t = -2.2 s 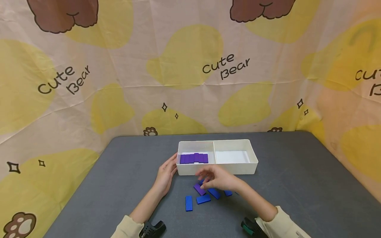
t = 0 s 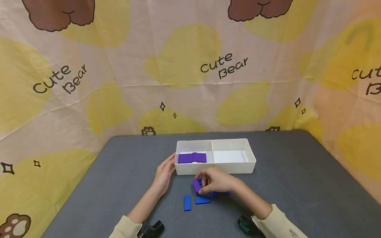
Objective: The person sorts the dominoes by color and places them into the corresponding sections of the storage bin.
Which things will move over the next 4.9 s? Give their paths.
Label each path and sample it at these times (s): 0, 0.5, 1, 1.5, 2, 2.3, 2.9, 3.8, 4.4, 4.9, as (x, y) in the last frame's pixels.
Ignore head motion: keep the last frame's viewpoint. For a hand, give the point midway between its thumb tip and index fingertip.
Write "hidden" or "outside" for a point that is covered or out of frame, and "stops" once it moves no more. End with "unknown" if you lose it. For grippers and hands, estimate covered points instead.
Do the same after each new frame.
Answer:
purple domino: (197, 186) (200, 177) (201, 168) (205, 157) (207, 150) (208, 151) (208, 153) (211, 157) stops
right hand: (195, 187) (198, 180) (200, 171) (203, 160) (206, 151) (206, 152) (206, 154) (207, 152) (203, 144) (196, 142)

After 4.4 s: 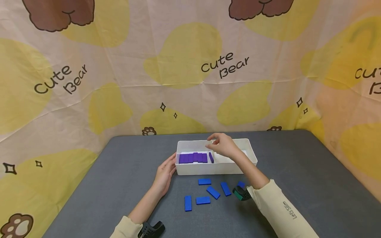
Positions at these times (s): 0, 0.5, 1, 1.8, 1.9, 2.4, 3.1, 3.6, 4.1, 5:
right hand: (204, 144) (197, 142) (195, 139) (194, 140) (194, 140) (196, 139) (197, 139) (196, 140) (198, 142) (224, 141)

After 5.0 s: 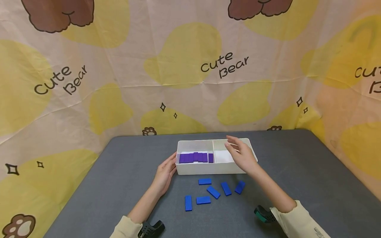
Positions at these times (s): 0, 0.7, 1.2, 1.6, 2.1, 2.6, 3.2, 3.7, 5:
blue domino: (189, 203) (189, 203) (189, 203) (189, 203) (189, 203) (189, 203) (189, 203) (189, 203) (190, 195)
left hand: (175, 156) (175, 155) (175, 156) (173, 154) (168, 151) (178, 158) (185, 177) (188, 194) (190, 197)
right hand: (224, 141) (246, 141) (249, 147) (250, 149) stops

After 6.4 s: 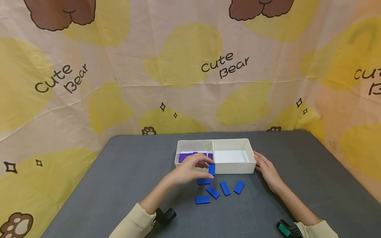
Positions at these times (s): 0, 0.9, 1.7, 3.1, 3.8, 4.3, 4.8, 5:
blue domino: (211, 170) (226, 154) (235, 147) (247, 153) stops
left hand: (211, 171) (226, 155) (236, 147) (246, 154) (245, 158) (245, 157) (243, 154) (244, 153)

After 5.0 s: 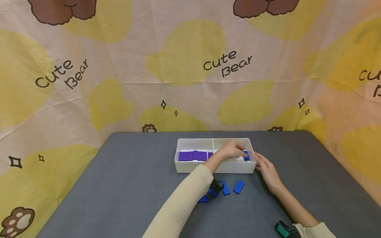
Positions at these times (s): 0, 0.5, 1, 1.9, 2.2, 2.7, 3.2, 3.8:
left hand: (244, 153) (243, 149) (233, 150) (214, 169) (209, 180) (204, 192) (201, 197) (198, 202)

